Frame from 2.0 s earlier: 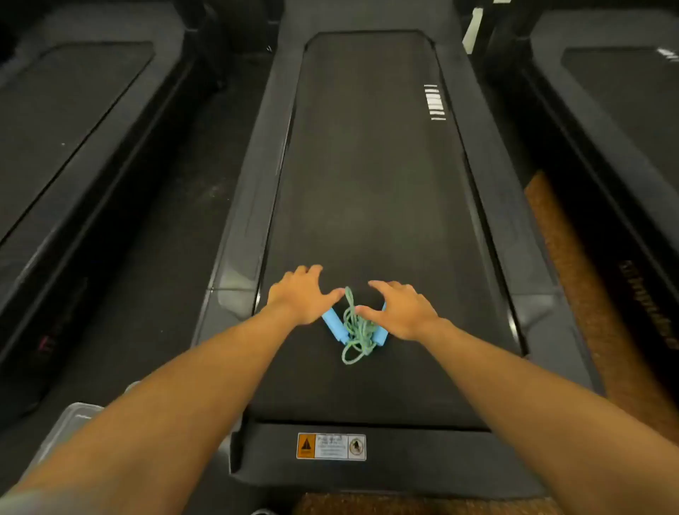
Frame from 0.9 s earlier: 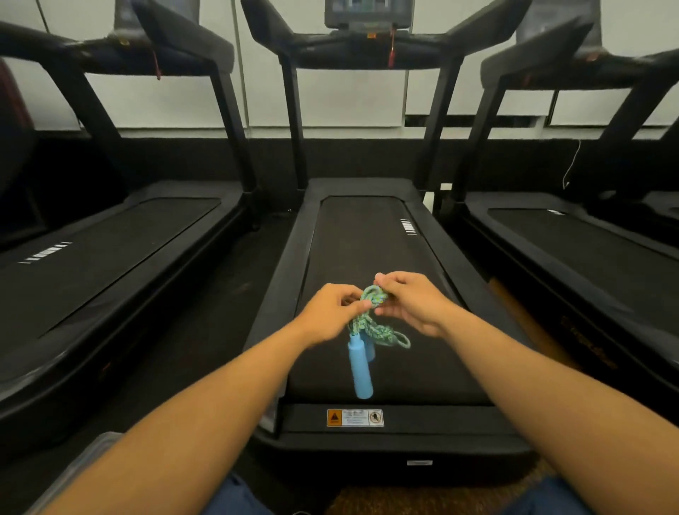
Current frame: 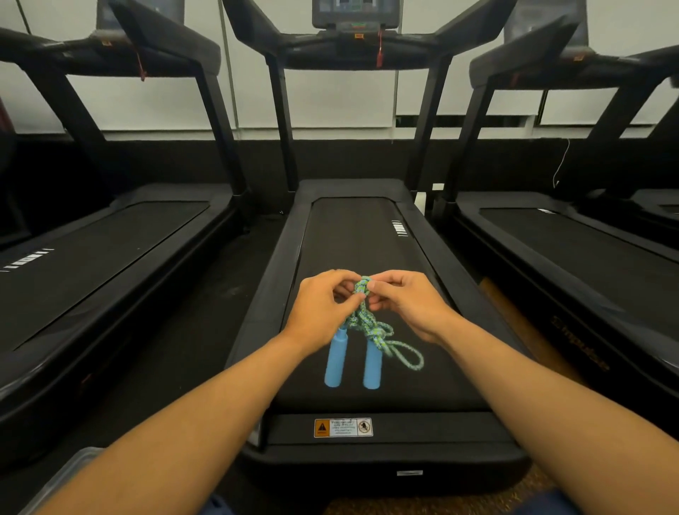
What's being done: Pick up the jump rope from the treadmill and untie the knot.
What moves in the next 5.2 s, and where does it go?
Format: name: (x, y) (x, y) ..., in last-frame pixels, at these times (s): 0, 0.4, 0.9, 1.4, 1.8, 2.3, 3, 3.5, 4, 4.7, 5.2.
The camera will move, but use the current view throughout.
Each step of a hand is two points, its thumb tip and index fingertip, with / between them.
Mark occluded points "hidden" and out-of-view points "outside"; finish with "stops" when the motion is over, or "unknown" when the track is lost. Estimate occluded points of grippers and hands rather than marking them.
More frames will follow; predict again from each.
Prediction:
green jump rope with blue handles: (364, 327) (360, 335) (367, 330) (357, 331) (365, 343) (356, 340) (356, 330) (350, 333) (343, 326) (355, 322) (353, 332)
left hand: (361, 293)/(363, 280) (353, 293)/(358, 285) (359, 292)/(361, 287) (344, 279)/(352, 284) (348, 283)/(355, 286) (355, 286)/(348, 290) (344, 281)/(347, 283) (345, 295)/(354, 289) (333, 282)/(340, 269) (353, 298)/(338, 302) (347, 291)/(347, 291)
right hand: (369, 286)/(364, 286) (372, 289)/(361, 293) (368, 295)/(365, 284) (360, 289)/(356, 290) (355, 284)/(353, 291) (368, 283)/(362, 291) (370, 286)/(367, 296) (368, 283)/(363, 295) (369, 287)/(366, 297) (363, 274)/(363, 289) (365, 293)/(368, 285)

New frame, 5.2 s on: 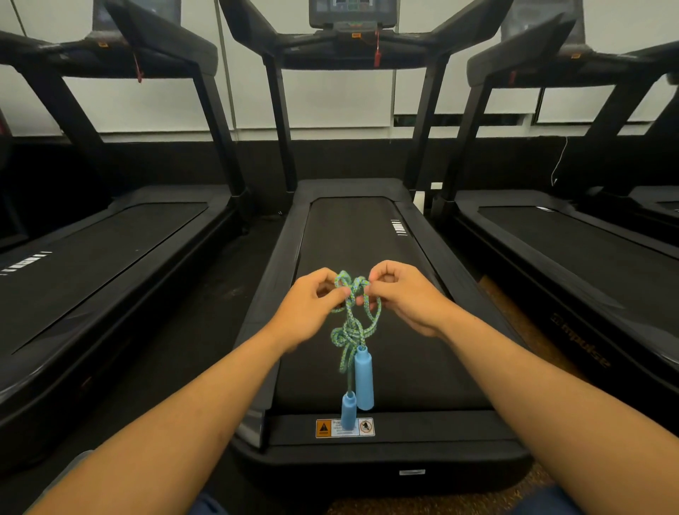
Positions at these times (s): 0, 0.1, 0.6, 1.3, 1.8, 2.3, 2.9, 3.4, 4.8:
green jump rope with blue handles: (354, 331) (356, 327) (363, 336) (367, 337) (372, 310) (375, 306) (370, 320) (354, 319) (326, 303)
left hand: (347, 290)/(348, 291) (343, 289)/(346, 289) (341, 297)/(340, 282) (332, 276)/(335, 283) (347, 279)/(323, 287) (355, 314)/(350, 315) (350, 286)/(342, 289) (349, 289)/(344, 282) (302, 257)/(312, 258)
right hand: (366, 293)/(368, 284) (370, 293)/(361, 280) (368, 295)/(361, 294) (366, 301)/(352, 291) (379, 272)/(371, 256) (387, 270)/(382, 256) (354, 292)/(352, 278) (368, 287)/(356, 270) (363, 297)/(358, 294)

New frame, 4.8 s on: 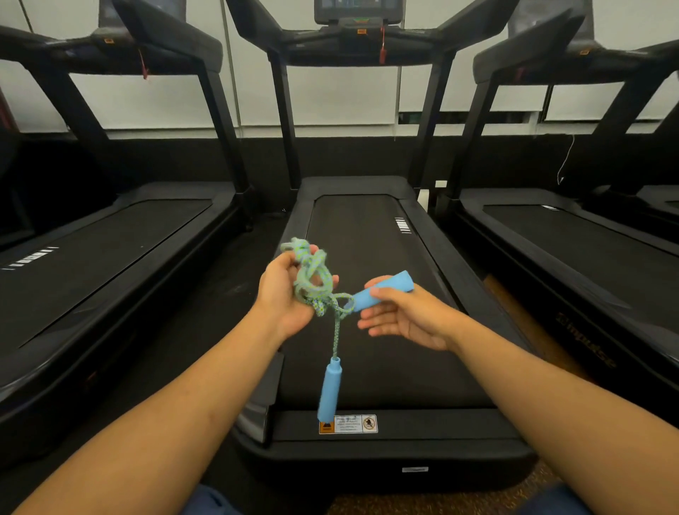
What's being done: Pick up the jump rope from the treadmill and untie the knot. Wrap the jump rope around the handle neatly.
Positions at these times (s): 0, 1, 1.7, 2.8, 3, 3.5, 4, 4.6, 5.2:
green jump rope with blue handles: (331, 299) (362, 307) (357, 304) (344, 308) (347, 311) (338, 290) (335, 292) (355, 288) (367, 300)
left hand: (307, 253)/(317, 254) (344, 253)/(356, 255) (303, 258)/(316, 258) (303, 245)/(307, 248) (320, 251)/(323, 253) (313, 252)/(325, 251) (319, 254)/(323, 251) (331, 256)/(302, 232) (358, 282)/(360, 280)
right hand: (368, 294)/(363, 290) (343, 297)/(326, 315) (366, 330)/(335, 306) (369, 341)/(357, 336) (347, 320)/(347, 341) (361, 317)/(352, 323) (321, 308)/(338, 307) (364, 275)/(371, 286) (374, 283)/(370, 294)

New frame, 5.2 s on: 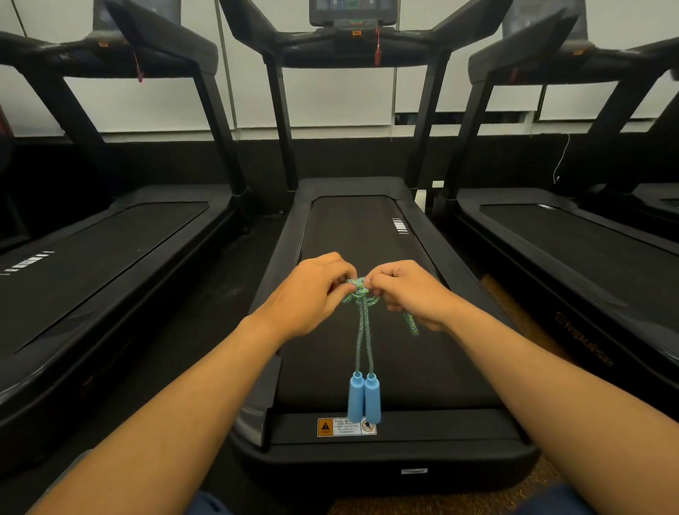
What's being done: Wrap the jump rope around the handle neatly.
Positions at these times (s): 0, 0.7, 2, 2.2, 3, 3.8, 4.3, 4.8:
green jump rope with blue handles: (363, 302) (361, 296) (339, 302) (340, 301) (336, 298) (346, 300) (343, 307) (356, 319)
left hand: (354, 284)/(356, 281) (346, 274)/(352, 285) (332, 281)/(349, 284) (336, 275)/(339, 282) (333, 241)/(338, 230) (322, 245)/(324, 237) (341, 254)/(352, 248) (345, 309)/(343, 272)
right hand: (371, 284)/(367, 295) (359, 278)/(356, 274) (357, 294)/(351, 291) (357, 298)/(352, 296) (356, 311)/(358, 308) (364, 280)/(354, 310) (357, 321)/(344, 312) (364, 313)/(353, 302)

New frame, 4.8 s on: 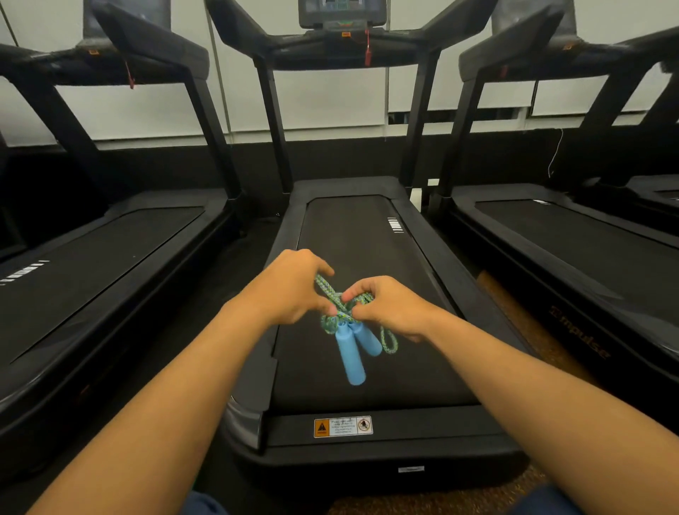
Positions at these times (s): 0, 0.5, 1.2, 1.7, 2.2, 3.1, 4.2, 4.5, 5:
green jump rope with blue handles: (346, 319) (339, 307) (328, 291) (330, 294) (349, 288) (337, 309) (357, 303) (358, 306) (354, 308)
left hand: (333, 309)/(331, 273) (332, 254)/(337, 265) (287, 237)/(287, 244) (272, 231)/(272, 238) (304, 295)/(293, 283) (332, 295)/(338, 304) (331, 304)/(337, 274) (336, 303)/(348, 303) (346, 308)/(349, 300)
right hand: (354, 313)/(343, 303) (351, 327)/(338, 315) (348, 318)/(334, 303) (362, 308)/(346, 302) (363, 263)/(358, 244) (353, 314)/(352, 299) (382, 225)/(375, 246) (380, 227)/(370, 247) (365, 239)/(375, 246)

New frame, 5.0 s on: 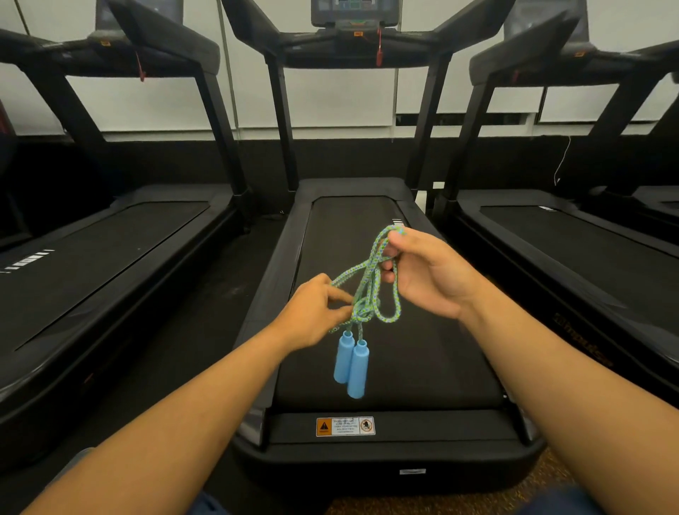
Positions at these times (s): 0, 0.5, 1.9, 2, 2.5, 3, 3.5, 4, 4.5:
green jump rope with blue handles: (365, 308) (375, 317) (391, 273) (389, 277) (363, 272) (370, 294) (362, 310) (377, 312) (371, 304)
left hand: (356, 308)/(359, 299) (364, 324)/(353, 326) (383, 306)/(382, 257) (380, 301)/(384, 264) (339, 264)/(334, 258) (311, 259)/(304, 258) (298, 297)/(292, 288) (374, 312)/(372, 303) (377, 288)/(376, 290)
right hand: (382, 239)/(390, 247) (386, 242)/(389, 253) (400, 234)/(387, 245) (399, 236)/(388, 251) (392, 248)/(387, 257) (403, 237)/(397, 252) (411, 248)/(419, 241) (402, 236)/(402, 227) (388, 259)/(382, 253)

